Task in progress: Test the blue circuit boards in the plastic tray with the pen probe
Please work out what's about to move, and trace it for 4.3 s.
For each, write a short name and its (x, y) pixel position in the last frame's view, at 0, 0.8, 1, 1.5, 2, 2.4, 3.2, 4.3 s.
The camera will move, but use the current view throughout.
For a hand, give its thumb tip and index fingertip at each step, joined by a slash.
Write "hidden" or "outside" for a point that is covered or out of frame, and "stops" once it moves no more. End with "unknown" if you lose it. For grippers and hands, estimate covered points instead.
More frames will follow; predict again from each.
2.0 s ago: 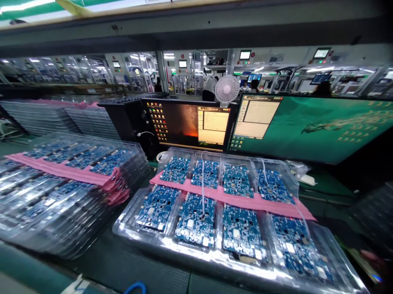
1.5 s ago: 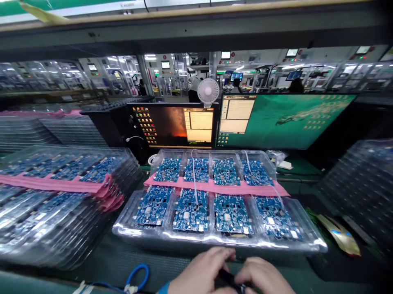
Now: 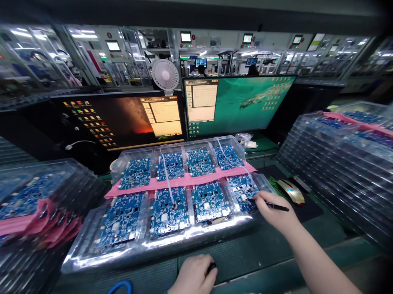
black pen probe: (270, 205) (178, 227) (179, 227) (198, 228) (244, 248) (236, 266) (236, 247) (250, 190)
black pen cap: (211, 266) (210, 273) (210, 274) (206, 274) (186, 260) (191, 280) (210, 256) hidden
left hand: (213, 271)/(214, 270) (213, 280)/(212, 278) (213, 283)/(213, 277) (208, 286)/(210, 272) (187, 267)/(192, 250) (194, 290)/(198, 273) (211, 263)/(218, 245) (232, 197)/(225, 197)
right hand: (261, 198)/(257, 204) (170, 224)/(165, 231) (171, 223)/(168, 232) (187, 225)/(183, 226) (245, 234)/(234, 242) (231, 254)/(223, 265) (237, 264)/(219, 247) (252, 190)/(252, 195)

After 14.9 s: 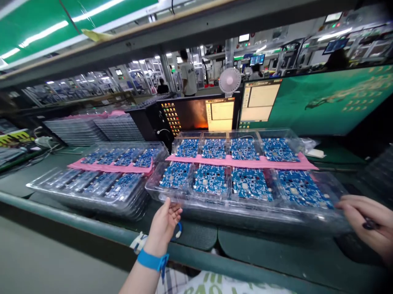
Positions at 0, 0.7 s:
black pen probe: (368, 224) (371, 216)

